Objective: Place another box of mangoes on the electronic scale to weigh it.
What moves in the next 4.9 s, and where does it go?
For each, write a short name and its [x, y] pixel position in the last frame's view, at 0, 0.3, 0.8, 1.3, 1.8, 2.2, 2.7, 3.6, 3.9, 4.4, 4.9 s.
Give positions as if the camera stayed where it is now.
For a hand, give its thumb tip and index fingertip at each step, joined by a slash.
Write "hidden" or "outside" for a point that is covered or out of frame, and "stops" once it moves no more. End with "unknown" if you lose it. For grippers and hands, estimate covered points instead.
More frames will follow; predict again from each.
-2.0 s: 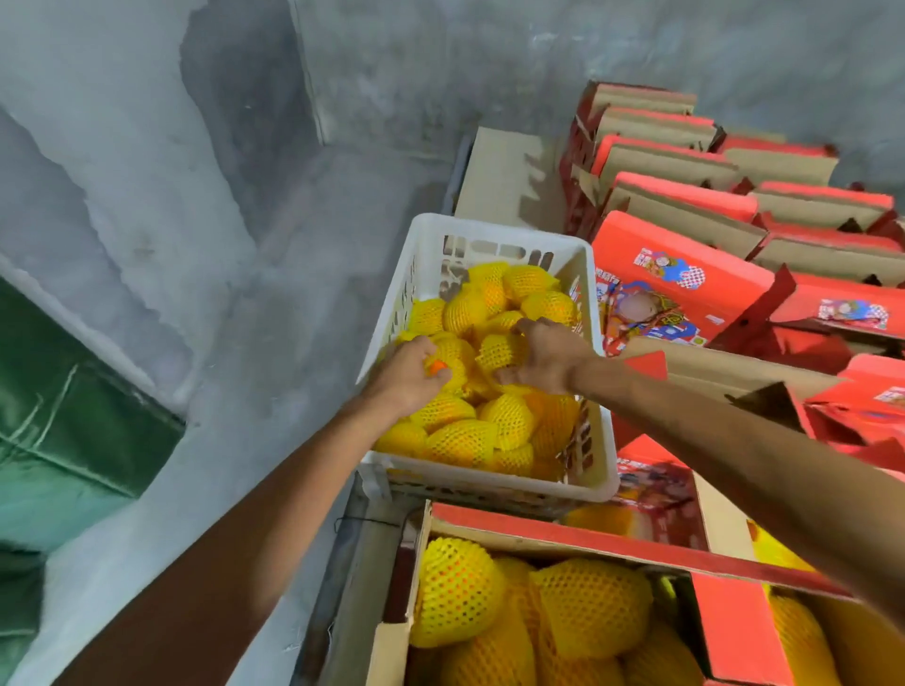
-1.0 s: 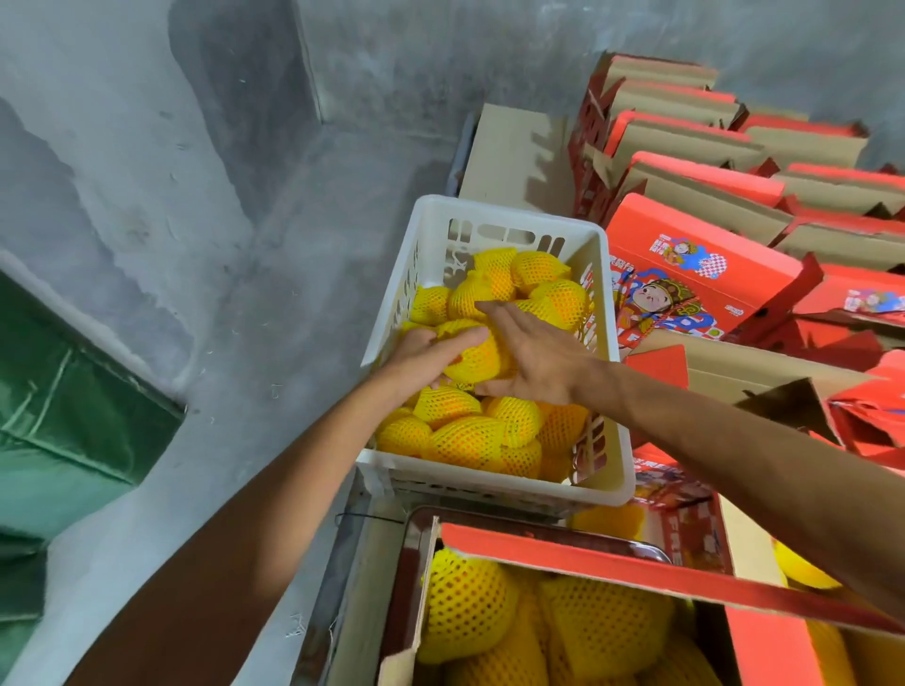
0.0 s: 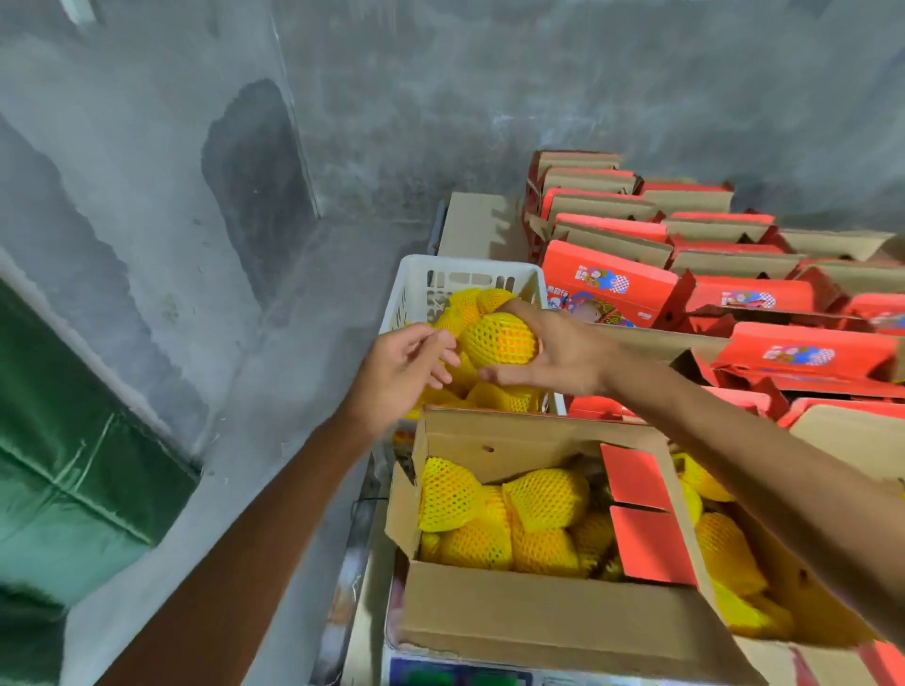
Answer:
mango in yellow foam net: [499, 342] [563, 415] [642, 513] [672, 541] [631, 527] [602, 528] [582, 529] [523, 377] [484, 327] [496, 360] [502, 359]
mango in yellow foam net: [547, 499] [547, 499] [544, 497] [541, 495] [501, 510] [496, 529] [483, 527] [438, 382] [425, 329] [433, 366] [436, 360]
left hand: [440, 337]/[456, 349] [495, 420]/[497, 438] [560, 514]/[565, 492] [530, 534]/[553, 454] [539, 558]/[477, 464] [543, 542]/[470, 495] [530, 566]/[462, 500] [482, 425]/[430, 357] [457, 357]/[418, 304] [456, 378]/[423, 346] [451, 370]/[440, 363]
right hand: [482, 373]/[494, 316] [533, 470]/[547, 381] [605, 554]/[644, 468] [633, 575]/[676, 495] [594, 561]/[639, 482] [566, 562]/[619, 498] [554, 570]/[599, 488] [484, 413]/[530, 335] [457, 341]/[501, 319] [491, 379]/[498, 332] [498, 362]/[507, 338]

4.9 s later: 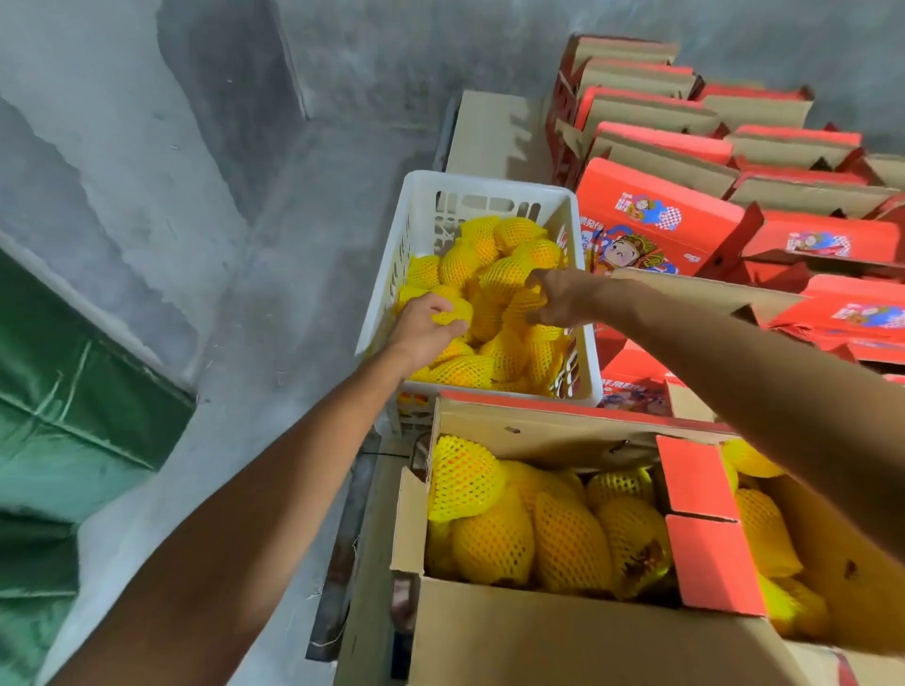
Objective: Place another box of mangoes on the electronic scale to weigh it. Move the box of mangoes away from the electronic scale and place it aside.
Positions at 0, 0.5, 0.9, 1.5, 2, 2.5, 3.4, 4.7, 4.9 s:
red cardboard fruit gift box: [573, 537] [573, 537] [573, 537] [573, 537] [561, 537] [565, 527] [714, 151] [713, 241] [704, 256]
mango in yellow foam net: [526, 310] [538, 337] [538, 337] hidden hidden hidden hidden hidden hidden
mango in yellow foam net: [448, 310] [452, 341] [452, 341] hidden hidden hidden hidden hidden hidden
left hand: [466, 322]/[452, 312] [404, 423]/[422, 422] [398, 503]/[408, 527] [399, 528]/[409, 541] [436, 497]/[455, 519] [434, 461]/[458, 456] [578, 26]/[612, 71] [618, 187]/[636, 208] [617, 204]/[623, 231]
right hand: [523, 315]/[533, 284] [543, 392]/[564, 403] [717, 439]/[718, 463] [778, 518]/[711, 511] [733, 514]/[696, 495] [735, 501]/[701, 492] outside/[863, 92] [767, 237]/[754, 251] [747, 249]/[741, 279]

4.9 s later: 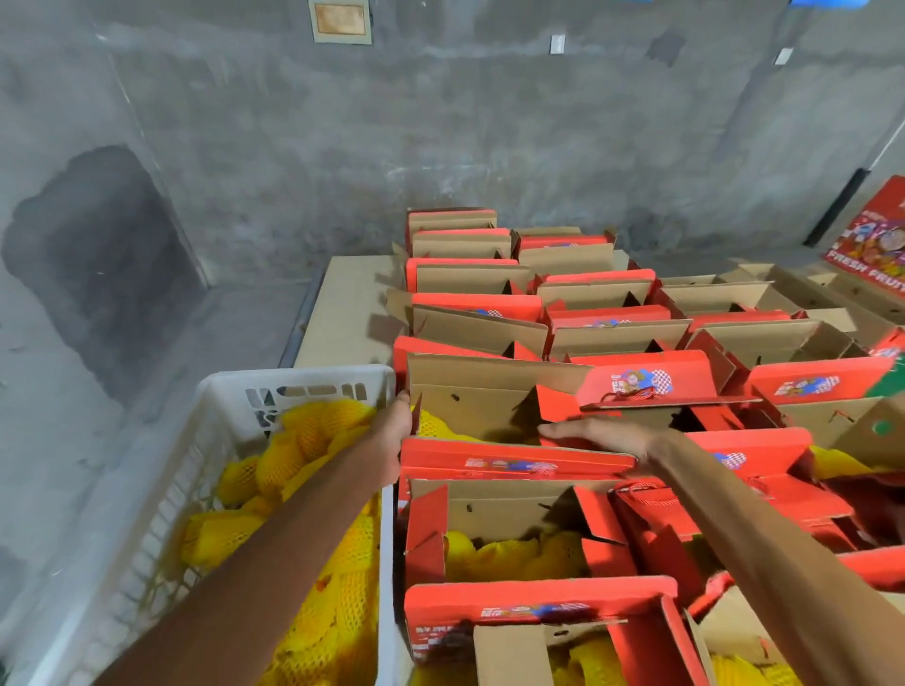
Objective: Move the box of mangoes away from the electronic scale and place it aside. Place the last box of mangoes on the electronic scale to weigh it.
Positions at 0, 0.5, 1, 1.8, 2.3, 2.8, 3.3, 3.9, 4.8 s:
red cardboard fruit gift box: [506, 438] [486, 436] stops
red cardboard fruit gift box: [471, 342] [471, 342] [477, 365] [485, 329] [468, 310] [317, 495] outside outside outside
left hand: [411, 392]/[430, 415] [407, 387]/[414, 375] [462, 363]/[469, 338] [470, 307]/[469, 300] [427, 284]/[417, 264] outside unknown
right hand: [540, 430]/[551, 458] [537, 389]/[541, 398] [514, 344]/[513, 326] [541, 259]/[527, 242] [584, 177]/[541, 144] [400, 442]/[299, 311] outside outside unknown

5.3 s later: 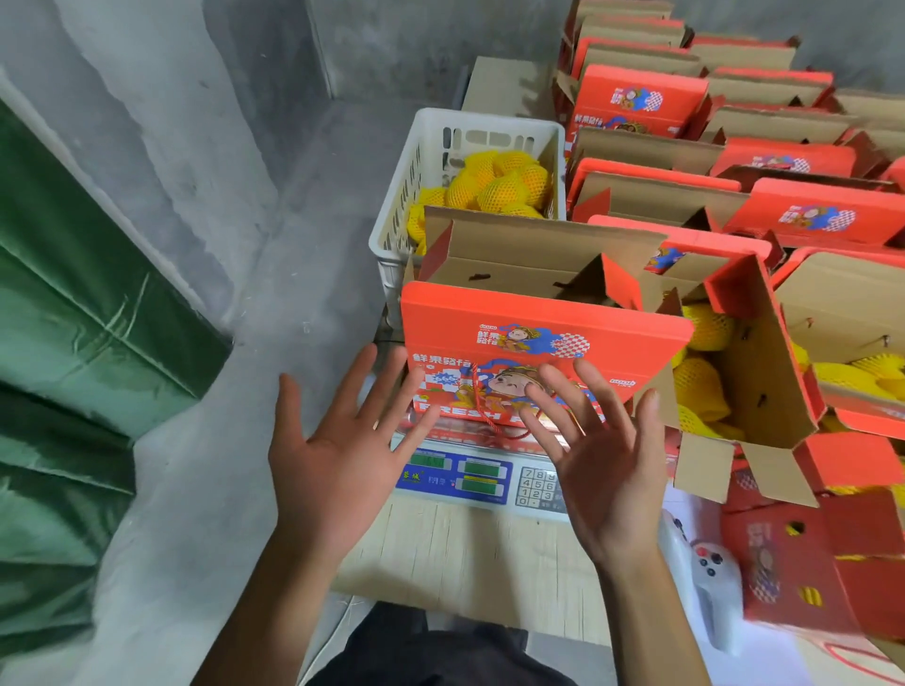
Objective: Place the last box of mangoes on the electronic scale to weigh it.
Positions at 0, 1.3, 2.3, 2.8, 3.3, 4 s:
mango in yellow foam net: hidden [434, 191] [444, 223] [450, 224] [439, 151] [505, 281]
mango in yellow foam net: hidden [498, 194] [498, 194] [499, 199] [517, 126] [552, 283]
left hand: [318, 373]/[393, 362] [440, 197]/[446, 189] [433, 178]/[432, 195] [446, 178]/[421, 202] [443, 96]/[437, 111] [525, 300]/[526, 262]
right hand: [642, 380]/[575, 364] [499, 208]/[500, 195] [476, 183]/[475, 160] [497, 218]/[494, 177] [499, 107]/[528, 90] [543, 296]/[552, 255]

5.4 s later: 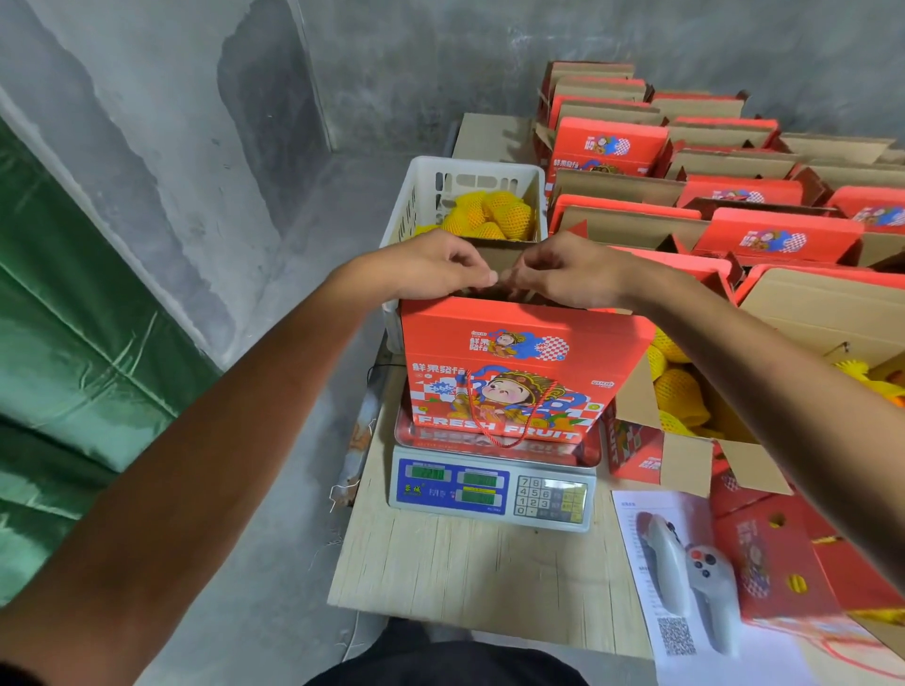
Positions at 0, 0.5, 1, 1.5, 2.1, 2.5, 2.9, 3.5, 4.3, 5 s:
mango in yellow foam net: hidden hidden hidden [438, 234] [446, 260] [443, 231] [433, 188] [491, 284] hidden hidden
mango in yellow foam net: hidden hidden hidden [472, 238] [472, 265] [475, 232] [487, 187] [540, 298] hidden hidden
left hand: [499, 273]/[493, 281] [479, 247]/[485, 251] [448, 209]/[456, 200] [442, 239]/[436, 217] [457, 272]/[449, 241] [459, 234]/[440, 218] [453, 164]/[444, 156] [516, 293]/[508, 253] [476, 280]/[475, 276] [453, 257]/[459, 256]
right hand: [505, 276]/[508, 299] [498, 254]/[507, 276] [497, 228]/[503, 222] [486, 243]/[489, 227] [470, 274]/[475, 253] [458, 237]/[478, 227] [471, 176]/[487, 158] [547, 305]/[550, 272] [535, 299]/[537, 303] [524, 265]/[524, 271]

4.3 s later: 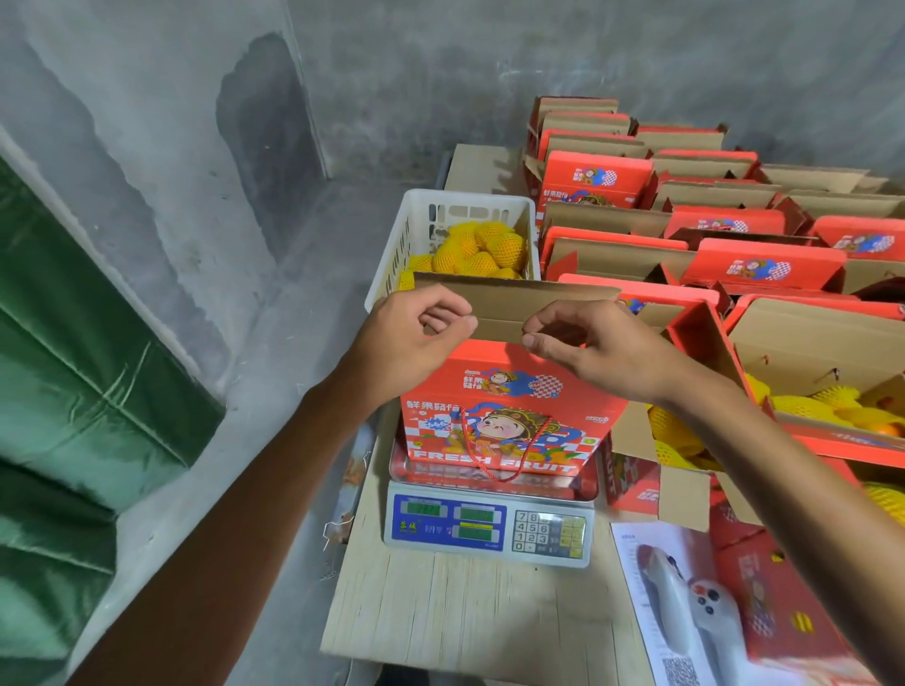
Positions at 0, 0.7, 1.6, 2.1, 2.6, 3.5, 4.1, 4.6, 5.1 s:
mango in yellow foam net: hidden hidden [480, 303] [480, 303] [471, 311] [507, 259] [496, 337] hidden hidden
left hand: [468, 321]/[467, 317] [445, 298]/[450, 297] [423, 295]/[428, 296] [431, 289]/[429, 289] [424, 280]/[424, 288] [391, 275]/[401, 273] [371, 361]/[380, 360] [372, 374]/[382, 376] [427, 337]/[417, 322]
right hand: [526, 339]/[529, 343] [515, 306]/[516, 311] [491, 298]/[480, 286] [454, 299]/[457, 292] [461, 314]/[467, 305] [487, 255]/[496, 239] [519, 297]/[530, 316] [528, 301]/[535, 327] [534, 275]/[529, 283]

